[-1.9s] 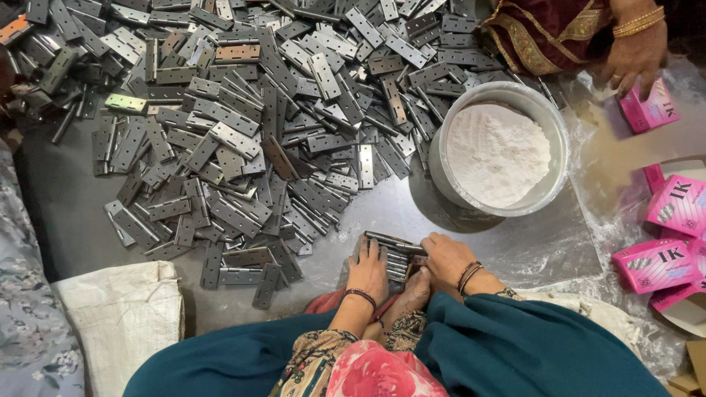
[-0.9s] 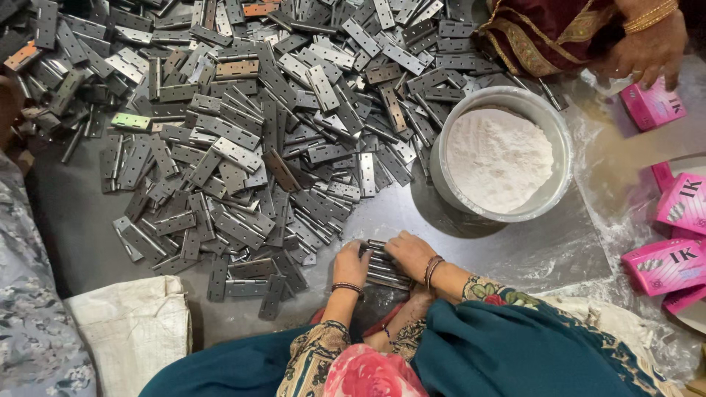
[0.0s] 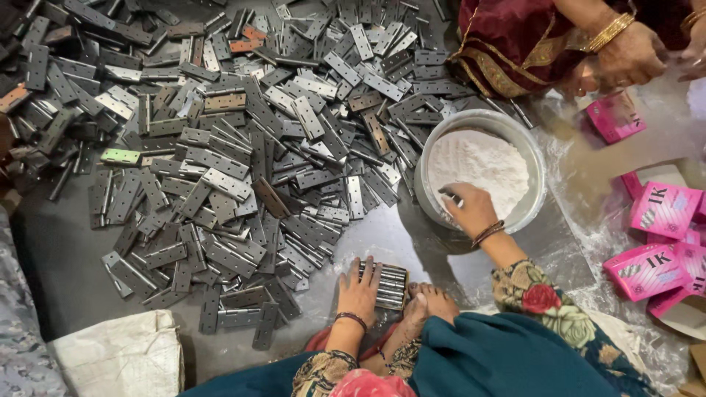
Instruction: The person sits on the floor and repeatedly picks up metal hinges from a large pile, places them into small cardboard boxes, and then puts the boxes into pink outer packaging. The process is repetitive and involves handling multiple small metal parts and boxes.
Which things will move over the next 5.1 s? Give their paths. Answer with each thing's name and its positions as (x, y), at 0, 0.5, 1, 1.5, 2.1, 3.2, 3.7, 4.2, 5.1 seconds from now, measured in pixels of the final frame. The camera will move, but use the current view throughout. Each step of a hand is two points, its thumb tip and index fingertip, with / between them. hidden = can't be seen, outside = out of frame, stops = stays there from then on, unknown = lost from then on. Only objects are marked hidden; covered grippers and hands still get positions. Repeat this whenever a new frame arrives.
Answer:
small cardboard box of hinges: (385, 287) (379, 262) (381, 261) (372, 264) (412, 255) (547, 209) (581, 196) stops
small brown cardboard box: hidden hidden hidden hidden hidden hidden hidden (632, 310) (377, 278)
left hand: (373, 305)/(375, 262) (366, 279)/(361, 245) (311, 292)/(299, 256) (323, 288)/(314, 252) (323, 282)/(315, 246) unknown
right hand: (444, 204)/(443, 193) (468, 207)/(467, 197) (401, 237)/(401, 228) (380, 269)/(370, 253) (418, 278)/(396, 236) (534, 217)/(522, 200) (668, 321)/outside (632, 302)/(635, 296) (408, 230)/(396, 232)

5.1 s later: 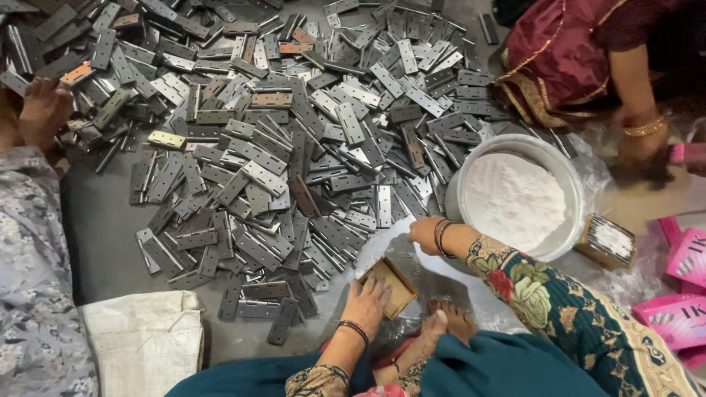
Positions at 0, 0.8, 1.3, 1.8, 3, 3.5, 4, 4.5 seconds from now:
small brown cardboard box: (388, 287) (379, 278) (371, 265) (371, 276) (399, 283) (405, 291) (402, 289) (400, 286)
steel hinge: hidden hidden hidden (399, 247) (436, 250) (422, 277) (407, 305) (406, 301)
steel hinge: hidden hidden hidden hidden (413, 197) (413, 197) (401, 193) (411, 256)
left hand: (372, 311)/(383, 287) (136, 128)/(128, 123) (325, 249)/(322, 244) (362, 289)/(360, 284) (388, 304)/(387, 299) (392, 303)/(397, 287) (392, 300)/(394, 289) (389, 303)/(391, 294)
right hand: (425, 243)/(412, 244) (333, 152)/(325, 111) (359, 206)/(333, 165) (400, 178)/(383, 176) (437, 255)/(442, 250) (407, 304)/(408, 299) (405, 210)/(411, 189) (421, 268)/(420, 259)

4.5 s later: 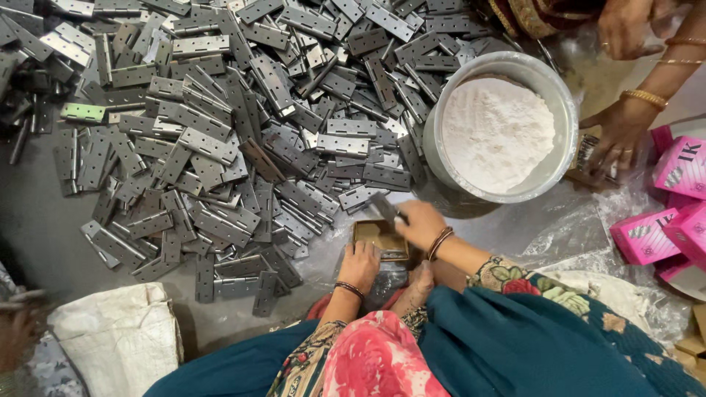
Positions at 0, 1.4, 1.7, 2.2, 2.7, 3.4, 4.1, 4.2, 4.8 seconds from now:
steel hinge: (387, 211) (390, 255) hidden hidden hidden hidden hidden hidden hidden
steel hinge: hidden (424, 203) (376, 240) (391, 254) hidden hidden hidden hidden hidden
steel hinge: hidden (405, 208) (405, 208) (402, 206) (382, 218) (390, 249) hidden hidden hidden
steel hinge: (362, 196) (362, 196) (362, 196) (362, 196) (362, 196) (376, 192) (383, 218) (384, 222) (390, 247)
steel hinge: hidden hidden hidden hidden hidden (383, 201) (383, 201) (383, 201) (404, 192)
left hand: (371, 260)/(372, 251) (371, 259)/(371, 250) (372, 258)/(373, 247) (374, 260)/(375, 245) (372, 261)/(373, 249) (372, 260)/(374, 241) (377, 260)/(380, 239) (377, 259)/(381, 236) (374, 259)/(374, 240)
right hand: (399, 222)/(398, 212) (428, 211)/(432, 202) (395, 247)/(393, 243) (406, 218)/(412, 194) (393, 229)/(399, 225) (398, 201)/(395, 196) (401, 249)/(401, 247) (401, 250)/(401, 249) (420, 203)/(419, 196)

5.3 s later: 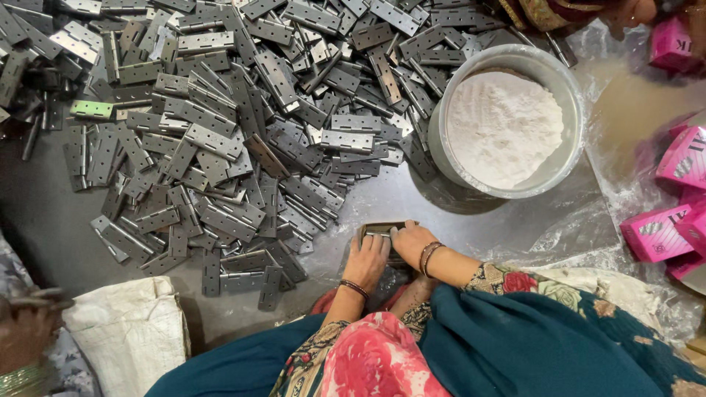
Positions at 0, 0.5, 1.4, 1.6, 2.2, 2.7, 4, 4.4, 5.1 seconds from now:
steel hinge: (383, 234) (399, 233) hidden hidden hidden hidden hidden hidden hidden
steel hinge: (419, 159) (415, 155) (391, 231) hidden hidden hidden hidden hidden hidden
steel hinge: hidden hidden hidden hidden (388, 187) (424, 216) (417, 215) (387, 230) hidden
right hand: (400, 243)/(397, 232) (416, 170)/(411, 148) (406, 242)/(404, 240) (382, 177)/(374, 166) (411, 201)/(396, 185) (439, 228)/(438, 211) (432, 228)/(429, 217) (410, 236)/(402, 228) (384, 217)/(380, 201)

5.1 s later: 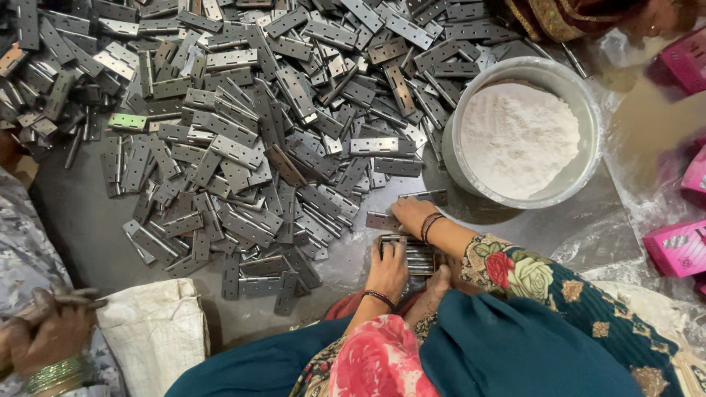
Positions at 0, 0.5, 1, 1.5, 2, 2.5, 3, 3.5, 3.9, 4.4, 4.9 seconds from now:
small brown cardboard box: (406, 256) (410, 252) (409, 254) (405, 256) (408, 251) (408, 253) (411, 246) (405, 228) (402, 230) (396, 230) (472, 222)
steel hinge: (386, 223) (441, 216) (430, 242) (403, 238) hidden hidden hidden hidden hidden hidden hidden
left hand: (400, 265)/(400, 239) (402, 266)/(398, 248) (396, 271)/(397, 242) (385, 247)/(385, 244) (387, 243)/(379, 233) (390, 237)/(383, 228) (400, 268)/(396, 220) (397, 249)/(381, 211) (356, 234)/(344, 208) (359, 259)/(350, 221) (361, 243)/(361, 210)
right hand: (402, 227)/(398, 212) (455, 235)/(460, 216) (456, 251)/(452, 235) (423, 254)/(416, 239) (428, 246)/(434, 231) (425, 235)/(433, 228) (501, 145)/(502, 128) (511, 153)/(507, 146) (423, 205)/(423, 198) (399, 245)/(378, 226) (469, 244)/(442, 219)

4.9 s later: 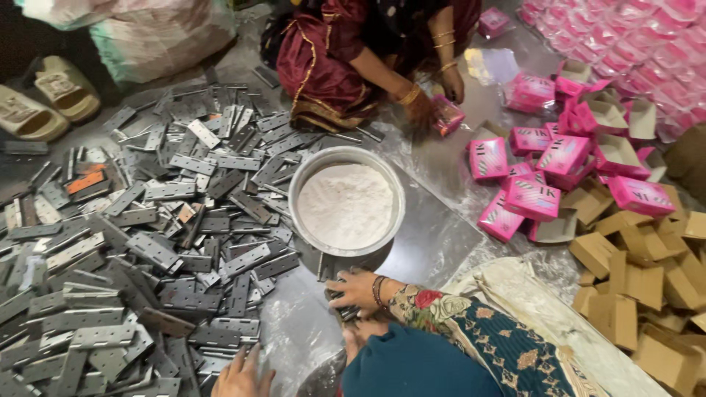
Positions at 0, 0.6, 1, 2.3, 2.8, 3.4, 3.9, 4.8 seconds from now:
small brown cardboard box: (351, 298) (445, 154) stops
small brown cardboard box: hidden hidden hidden (243, 343) (291, 332) (299, 342) (308, 339) (312, 339)
small brown cardboard box: hidden hidden hidden (234, 345) (200, 378) (230, 386) stops
steel hinge: hidden hidden hidden (252, 290) (259, 279) (301, 282) (312, 280) (302, 354)
steel hinge: hidden hidden hidden (240, 267) (240, 267) (281, 280) (289, 275) (289, 275)
right hand: (366, 315)/(331, 307) (465, 209)/(465, 203) (582, 282)/(618, 269) (303, 328)/(261, 340) (281, 302)/(259, 303) (320, 288)/(298, 286) (328, 279)/(320, 267) (319, 347)/(312, 342)

